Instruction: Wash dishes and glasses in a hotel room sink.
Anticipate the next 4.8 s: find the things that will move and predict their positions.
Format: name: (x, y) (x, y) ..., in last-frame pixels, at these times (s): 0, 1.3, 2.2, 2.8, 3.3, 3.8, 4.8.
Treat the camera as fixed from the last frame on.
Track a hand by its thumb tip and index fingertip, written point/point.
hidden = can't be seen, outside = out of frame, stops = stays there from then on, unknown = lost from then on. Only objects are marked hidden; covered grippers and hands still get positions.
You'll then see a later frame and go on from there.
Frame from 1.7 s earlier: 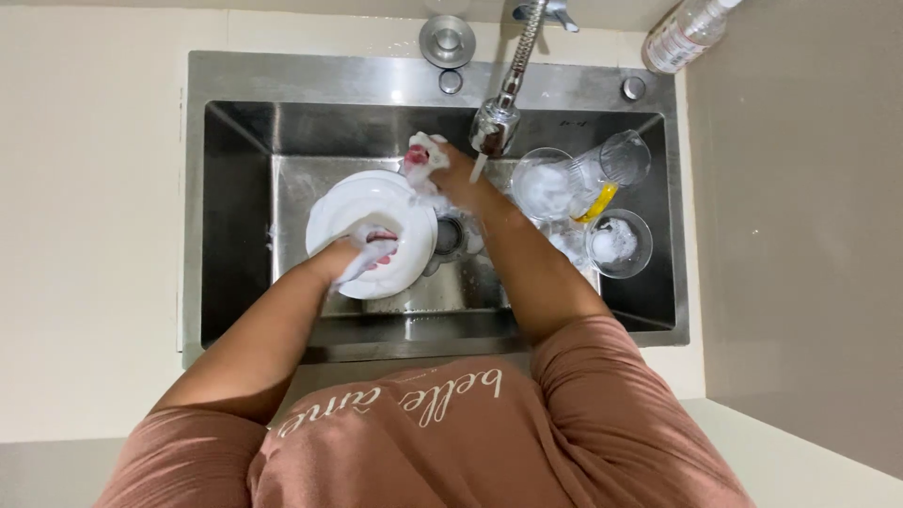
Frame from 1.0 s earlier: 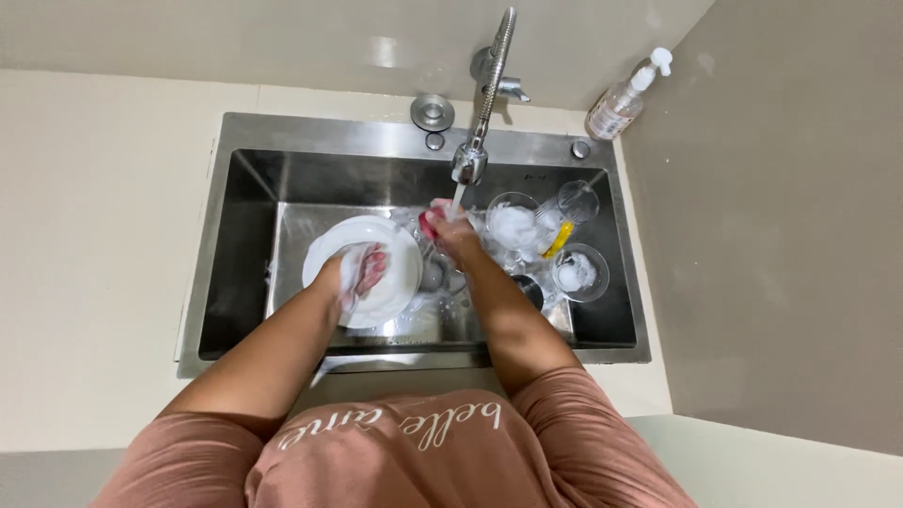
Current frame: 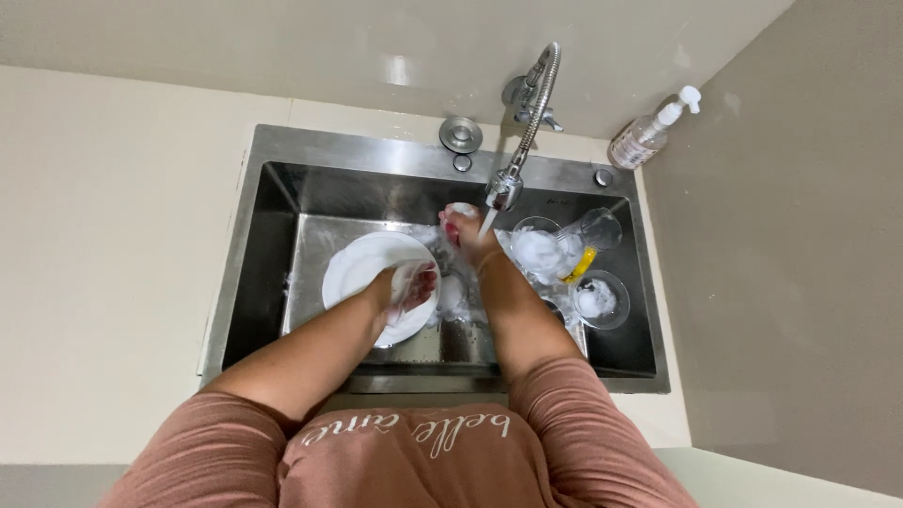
red sponge: (453, 230) (490, 225) (471, 219) (458, 237) (443, 237) (455, 251) (432, 266)
left hand: (428, 264)/(432, 268) (488, 235)/(482, 229) (453, 204)/(463, 213) (450, 212)/(467, 220) (429, 211)/(448, 226) (465, 232)/(457, 241) (438, 233)/(439, 227)
right hand: (452, 211)/(452, 214) (479, 229)/(488, 206) (471, 217)/(473, 191) (466, 202)/(457, 221) (486, 199)/(478, 203) (537, 178)/(537, 183) (464, 218)/(459, 220)

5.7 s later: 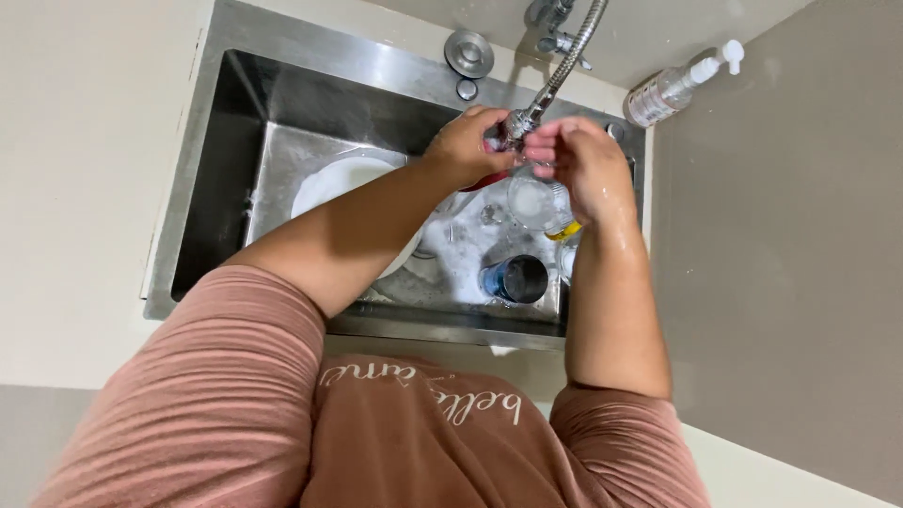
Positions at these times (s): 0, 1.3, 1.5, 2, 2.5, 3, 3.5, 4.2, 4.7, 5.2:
red sponge: (487, 178) (421, 243) (421, 240) (412, 243) (386, 259) (380, 255) (430, 253) (462, 170) (445, 187) (445, 184)
left hand: (516, 163)/(506, 112) (441, 209)/(436, 210) (443, 206)/(438, 208) (434, 211)/(431, 210) (406, 226)/(406, 225) (402, 223)/(400, 223) (453, 220)/(451, 219) (473, 196)/(465, 172) (383, 215)/(380, 206) (391, 229)/(386, 219)
right hand: (569, 127)/(545, 131) (497, 209)/(492, 205) (535, 211)/(529, 216) (469, 232)/(455, 231) (625, 76)/(589, 74) (605, 61)/(576, 71) (455, 165)/(448, 176) (468, 171)/(471, 158) (457, 162)/(450, 159) (444, 166)/(442, 159)

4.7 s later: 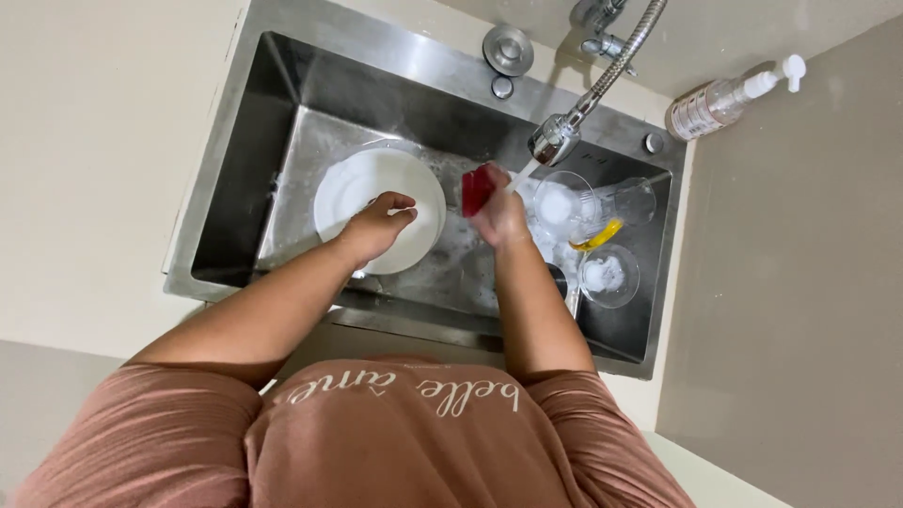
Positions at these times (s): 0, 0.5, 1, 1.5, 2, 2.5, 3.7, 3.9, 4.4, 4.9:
red sponge: (477, 190) (476, 188) (484, 182) (488, 241) (491, 292) stops
white plate: (380, 210) (380, 210) (380, 210) (380, 210) (378, 190) (392, 201) (493, 217) (492, 216) (514, 203) (558, 193)
left hand: (414, 214)/(412, 205) (420, 229)/(416, 218) (420, 230)/(416, 220) (413, 215)/(407, 205) (368, 201)/(330, 178) (357, 190)/(333, 171) (517, 194)/(502, 144) (525, 212)/(527, 166) (484, 237)/(505, 202) (509, 165)/(512, 137)
right hand: (493, 168)/(486, 164) (480, 171)/(479, 164) (493, 146)/(477, 161) (453, 213)/(464, 218) (496, 143)/(496, 163) (474, 180)/(473, 172) (531, 232)/(517, 220) (528, 232)/(516, 219) (544, 234)/(539, 218) (560, 239)/(574, 222)

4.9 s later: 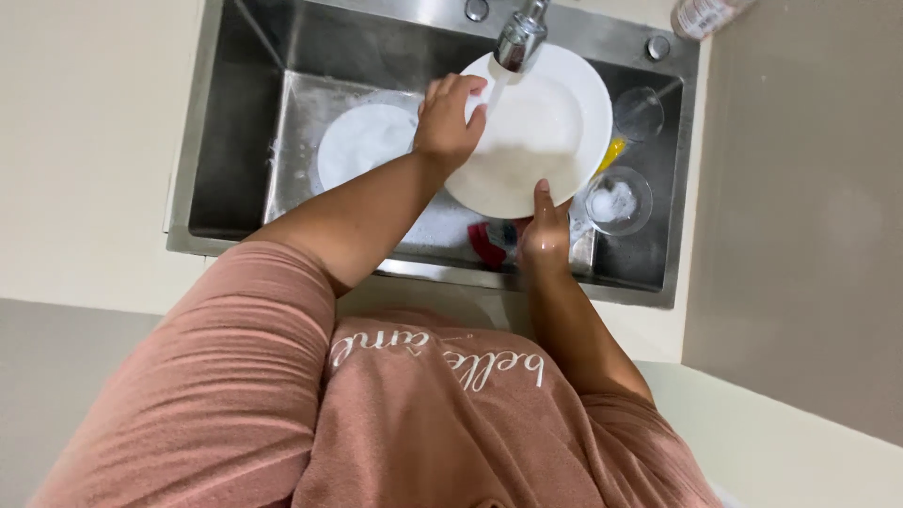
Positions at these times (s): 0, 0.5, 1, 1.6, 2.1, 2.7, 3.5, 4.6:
white plate: (525, 131) (511, 154) (519, 155) (513, 163) (508, 158) (431, 161) (424, 177) (407, 161)
left hand: (479, 110)/(479, 78) (514, 40)/(505, 23) outside outside (471, 97)/(473, 106) (391, 166)/(384, 148) (388, 189)/(383, 173) (377, 183)/(370, 160)
right hand: (541, 183)/(556, 165) (532, 201)/(546, 185) (538, 208)/(550, 192) (534, 218)/(548, 204) (550, 209)/(546, 195) (514, 131)/(499, 123) (579, 48)/(560, 55) (474, 127)/(466, 114)

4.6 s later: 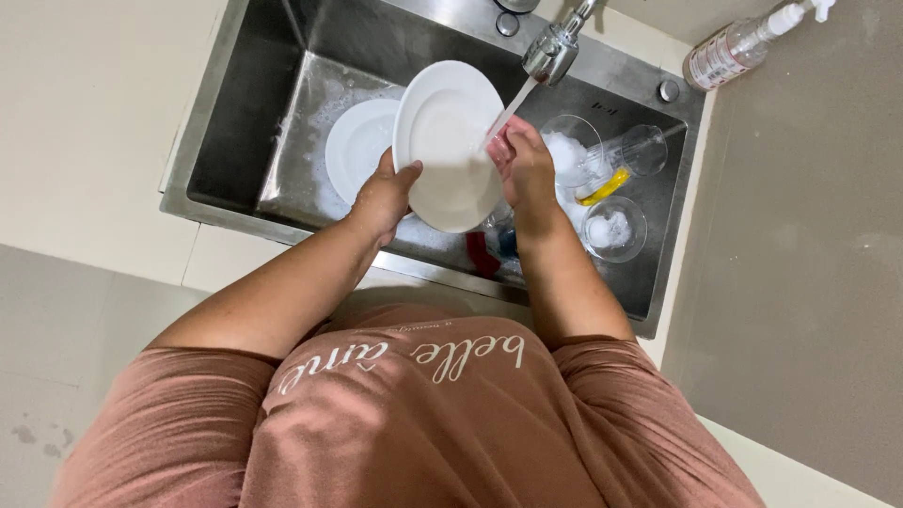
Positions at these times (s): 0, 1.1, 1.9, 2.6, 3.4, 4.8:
white plate: (450, 145) (468, 137) (479, 140) (449, 166) (454, 133) (448, 145)
left hand: (417, 161)/(412, 141) (384, 132)/(385, 103) (391, 159)/(397, 137) (371, 142)/(369, 127) (374, 123)/(378, 91) (358, 110)/(384, 128)
right hand: (515, 127)/(509, 113) (522, 182)/(516, 169) (535, 178)/(550, 137) (515, 204)/(507, 190) (513, 199)/(513, 174) (537, 173)/(522, 170)

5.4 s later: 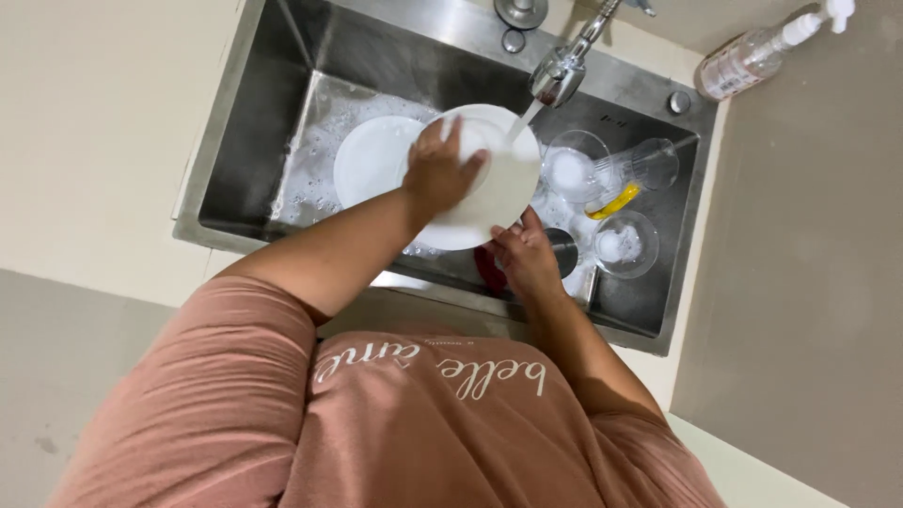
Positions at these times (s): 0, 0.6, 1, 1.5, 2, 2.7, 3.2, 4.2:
white plate: (470, 176) (467, 198) (510, 182) (478, 167) (434, 179) (449, 194) (446, 187) (473, 181)
left hand: (482, 158)/(460, 125) (521, 134)/(521, 134) (503, 122)/(503, 105) (409, 123)/(417, 121) (366, 151)/(383, 148) (381, 191)/(370, 180) (371, 172)/(369, 170) (406, 187)/(407, 155)
right hand: (495, 228)/(500, 196) (495, 241)/(497, 213) (534, 240)/(539, 215) (517, 237)/(518, 215) (483, 233)/(488, 209) (508, 240)/(522, 207) (505, 241)/(516, 211) (538, 241)/(557, 208)

